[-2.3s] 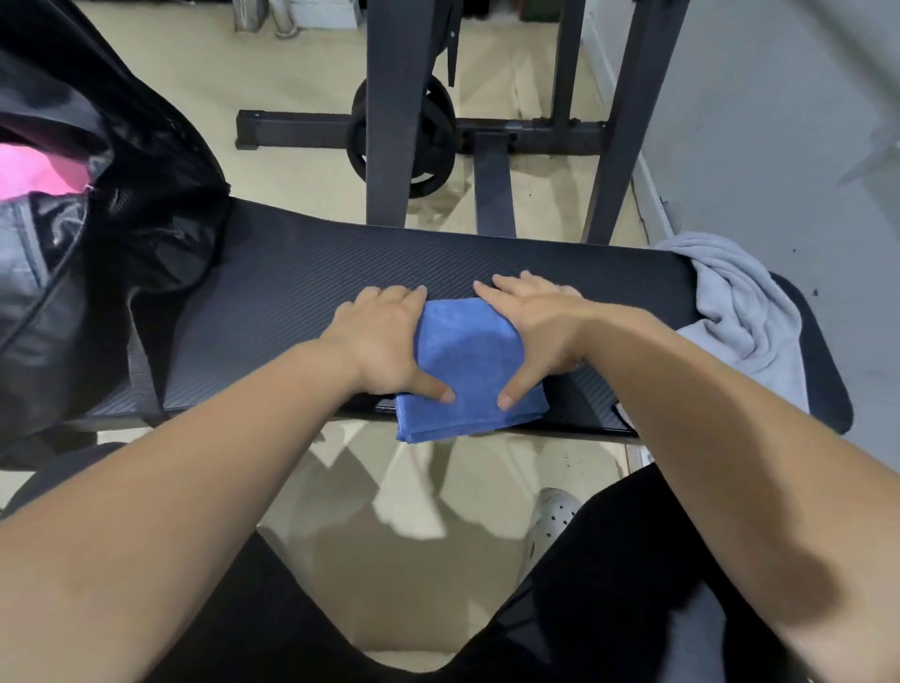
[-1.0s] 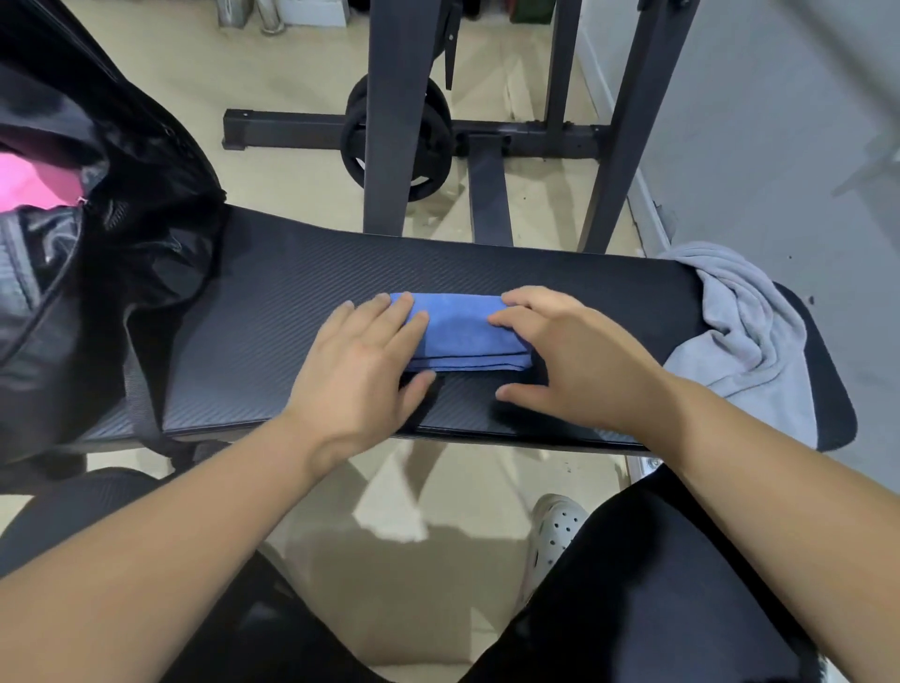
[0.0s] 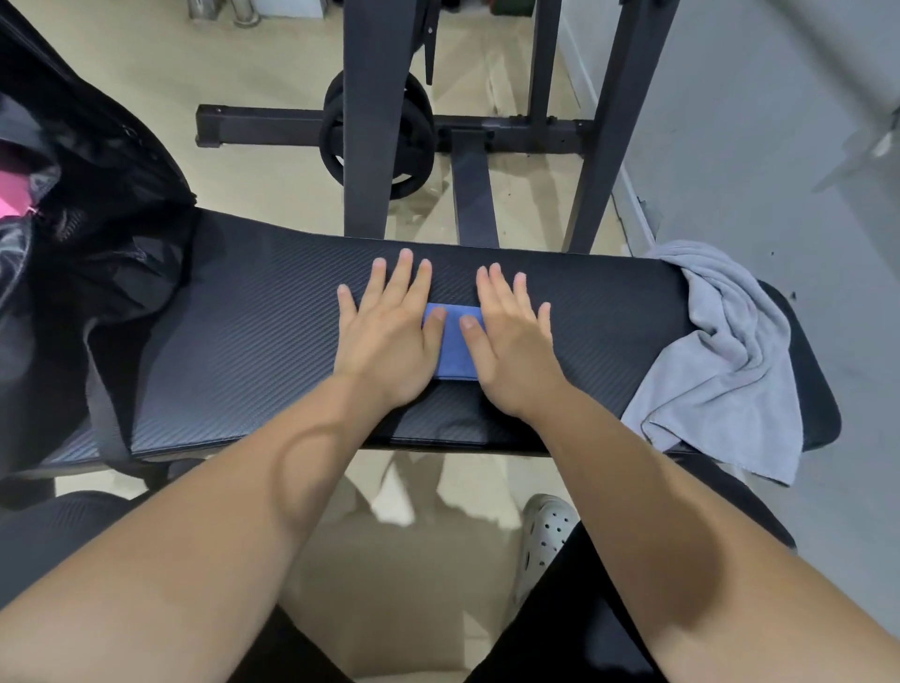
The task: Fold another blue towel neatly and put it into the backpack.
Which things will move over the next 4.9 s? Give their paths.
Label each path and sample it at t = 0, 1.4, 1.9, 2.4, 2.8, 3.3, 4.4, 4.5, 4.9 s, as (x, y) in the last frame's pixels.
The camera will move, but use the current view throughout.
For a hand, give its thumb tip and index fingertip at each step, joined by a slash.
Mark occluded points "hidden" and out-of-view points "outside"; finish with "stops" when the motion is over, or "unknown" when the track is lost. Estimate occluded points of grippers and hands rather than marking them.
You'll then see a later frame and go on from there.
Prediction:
blue towel: (453, 342) (195, 234) (46, 155) (189, 77) (387, 43) (448, 117) (256, 240) (251, 246) (248, 232)
black backpack: (73, 239) outside outside (36, 231) (267, 221) (351, 282) (376, 292) (379, 291) (385, 276)
left hand: (433, 308)/(418, 263) outside (25, 364)/outside (234, 345)/(184, 301) (413, 393)/(359, 266) (404, 429)/(352, 363) (214, 449)/(196, 371) (209, 426)/(195, 358) (163, 400)/(186, 400)
right hand: (468, 316)/(483, 270) (87, 250)/(107, 208) outside outside/(132, 1) outside (455, 90)/(493, 75) (236, 302)/(216, 247) (235, 314)/(199, 249) (243, 317)/(179, 264)

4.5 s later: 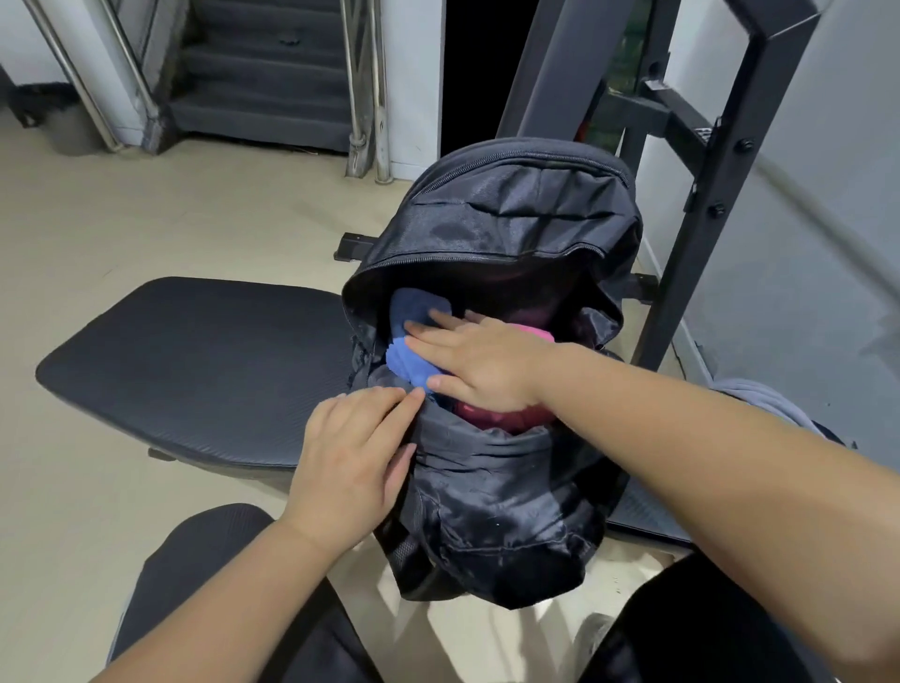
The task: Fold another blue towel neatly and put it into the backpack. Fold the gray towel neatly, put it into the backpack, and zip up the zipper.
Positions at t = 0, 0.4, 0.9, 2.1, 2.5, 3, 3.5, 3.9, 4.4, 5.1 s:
blue towel: (415, 335) (404, 326) (200, 263) stops
black backpack: (492, 380) (498, 369) (485, 373) (294, 298) (228, 289) (244, 294) stops
gray towel: (766, 403) (766, 403) (766, 403) (766, 403) (766, 403) (766, 403) (744, 470) (594, 445) (559, 458) (533, 486)
left hand: (405, 443)/(412, 396) (397, 416)/(402, 421) (453, 445)/(430, 401) (290, 384)/(272, 340) (243, 363)/(214, 313) (484, 421)/(473, 373) (578, 499)/(562, 444) (557, 468)/(558, 413) (516, 485)/(519, 474) (494, 547)/(470, 538)
right hand: (431, 374)/(411, 332) (411, 381)/(377, 340) (470, 367)/(462, 339) (314, 290)/(370, 256) (266, 281)/(313, 247) (517, 372)/(546, 353) (682, 445)/(718, 431) (580, 486)/(591, 502) (592, 486)/(581, 459) (605, 490)/(634, 497)

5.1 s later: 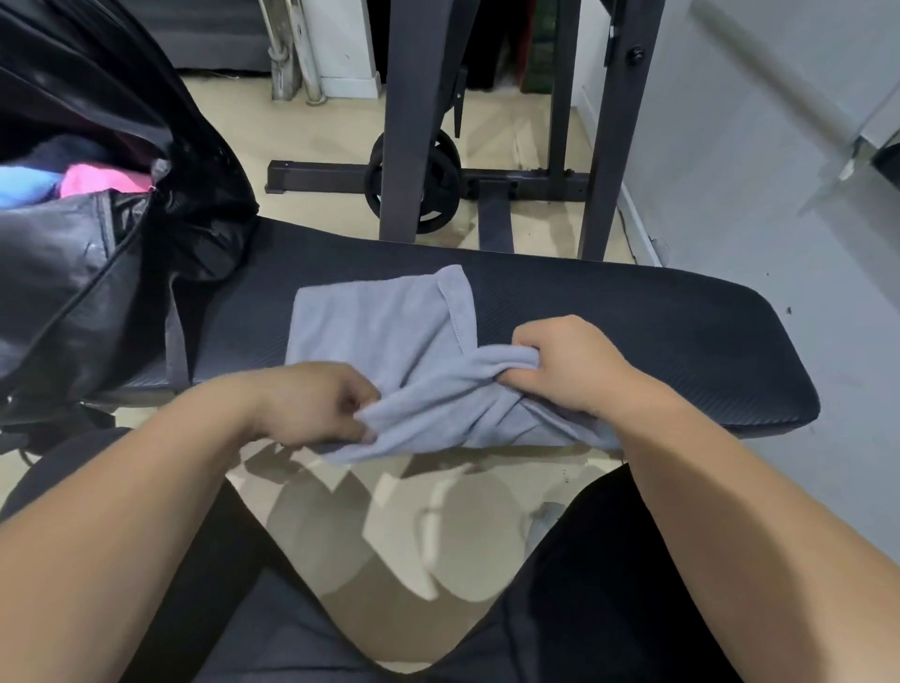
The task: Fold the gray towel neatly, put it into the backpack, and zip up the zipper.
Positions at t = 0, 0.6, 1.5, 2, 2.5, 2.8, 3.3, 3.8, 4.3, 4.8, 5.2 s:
gray towel: (429, 373) (441, 435) (531, 317) (546, 313) (549, 321) (559, 318) (537, 316) (463, 316) (436, 297) (420, 291) (331, 286)
left hand: (380, 434)/(352, 428) (397, 384)/(370, 397) (470, 240)/(459, 248) (489, 247)/(478, 234) (526, 327)/(498, 276) (541, 322)/(513, 273) (415, 343)/(359, 342) (343, 382)/(342, 360) (326, 375)/(329, 353) (324, 354)/(363, 332) (290, 292)/(287, 307)
right hand: (504, 368)/(532, 371) (556, 366)/(563, 381) (636, 270)/(631, 258) (550, 298)/(584, 267) (597, 294)/(629, 270) (617, 288)/(644, 264) (442, 325)/(455, 282) (389, 328)/(390, 293) (337, 321)/(352, 290) (399, 241)/(388, 248) (359, 173)/(353, 190)

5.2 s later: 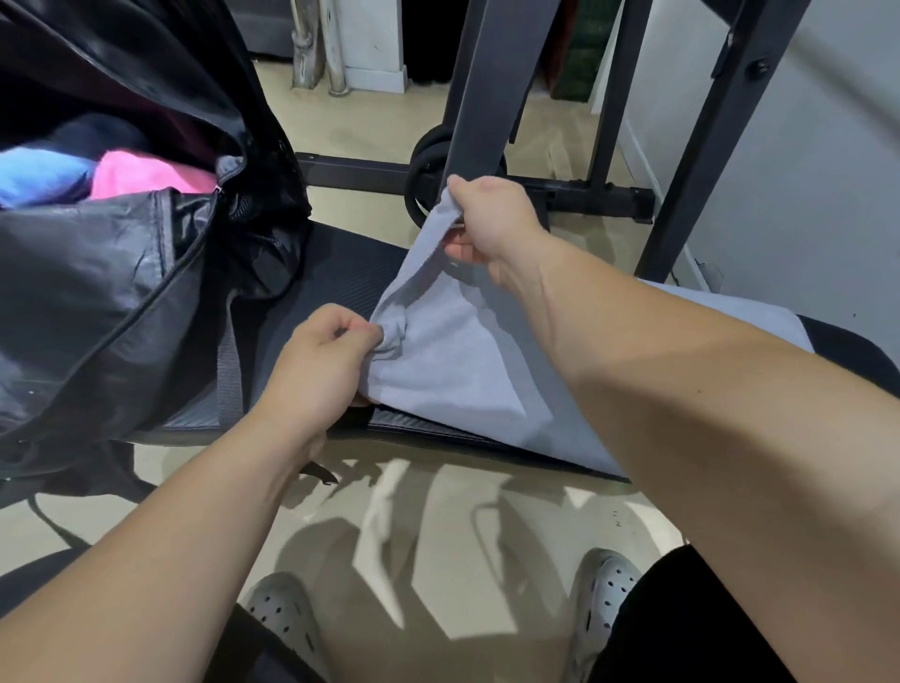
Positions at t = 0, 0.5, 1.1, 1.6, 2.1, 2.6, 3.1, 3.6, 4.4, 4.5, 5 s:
gray towel: (520, 359) (508, 361) (644, 375) (656, 374) (666, 385) (684, 384) (683, 386) (664, 377) (501, 358) stops
left hand: (378, 326)/(371, 342) (375, 390)/(336, 391) (579, 389)/(558, 397) (617, 430)/(609, 422) (609, 491)/(587, 454) (491, 452)/(499, 450) (514, 478)/(488, 473) (564, 379)/(532, 322) (430, 374)/(408, 346) (481, 399)/(442, 394) (474, 456)/(466, 441)
right hand: (454, 185)/(448, 204) (451, 222)/(447, 201) (609, 255)/(605, 242) (622, 297)/(622, 266) (628, 314)/(631, 282) (562, 393)/(565, 333) (563, 392)/(567, 333) (572, 349)/(602, 306) (480, 331)/(498, 290) (485, 324)/(501, 287) (477, 317)/(492, 289)

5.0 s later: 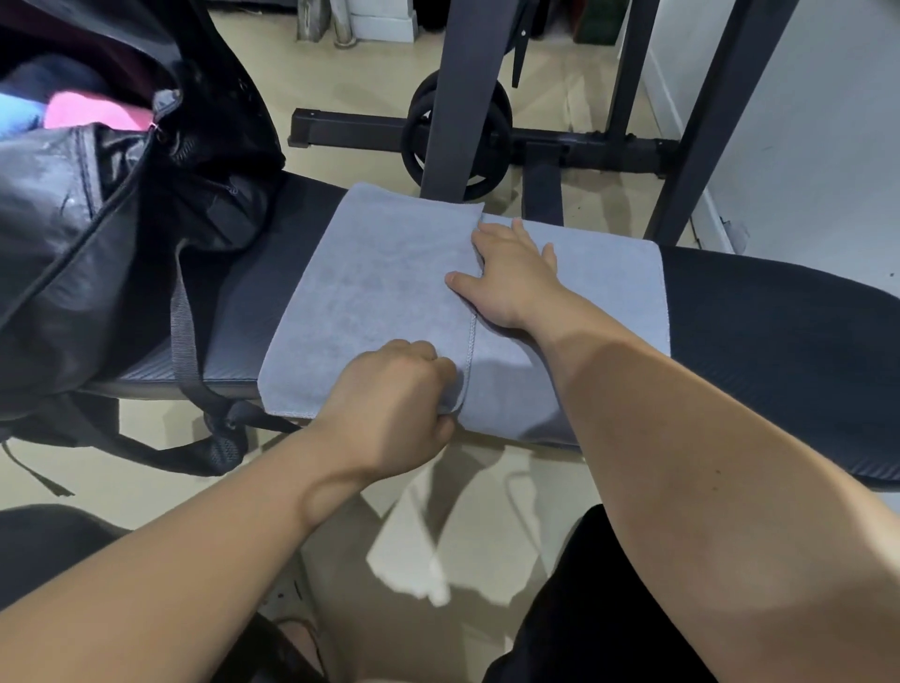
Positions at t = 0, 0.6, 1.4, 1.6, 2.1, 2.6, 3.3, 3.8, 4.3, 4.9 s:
gray towel: (471, 317) (511, 310) (545, 325) (530, 331) (530, 335) (527, 373) (518, 390) (516, 395) (524, 342) (533, 321)
left hand: (435, 415)/(424, 399) (587, 401)/(567, 397) (670, 423)/(662, 422) (667, 448)/(668, 450) (563, 365)/(521, 303) (566, 463)/(494, 409) (457, 323)/(439, 316) (422, 300)/(423, 305) (424, 197)/(445, 191) (420, 237)/(431, 240)
right hand: (451, 271)/(473, 243) (574, 227)/(582, 188) (635, 235)/(651, 187) (635, 286)/(651, 257) (556, 307)/(584, 258) (548, 337)/(581, 319) (595, 319)/(591, 312) (597, 339)/(589, 327) (622, 230)/(621, 221) (645, 281)/(657, 278)

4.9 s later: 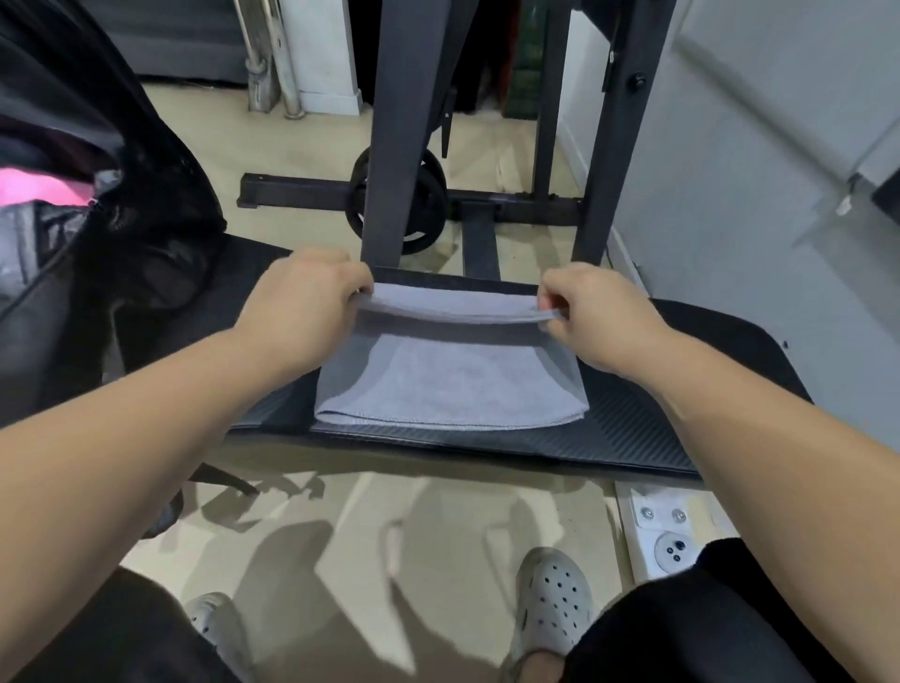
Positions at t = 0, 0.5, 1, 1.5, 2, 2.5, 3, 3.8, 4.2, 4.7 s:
gray towel: (453, 359) (451, 370) (450, 371) (446, 369) (447, 369) (450, 369) (449, 365) (512, 365) (526, 377) (522, 366)
left hand: (348, 290)/(358, 292) (320, 394)/(337, 395) (372, 388)/(358, 399) (414, 366)/(383, 313) (409, 375)/(382, 315) (353, 351)/(322, 343) (352, 343)/(333, 335) (515, 289)/(521, 264) (580, 358)/(562, 328) (555, 379)/(503, 318)
right hand: (545, 319)/(552, 317) (571, 399)/(560, 402) (501, 398)/(520, 382) (444, 352)/(483, 305) (456, 351)/(493, 301) (406, 368)/(458, 309) (404, 368)/(456, 310) (615, 271)/(589, 293) (567, 334)/(581, 338) (556, 327)/(562, 271)

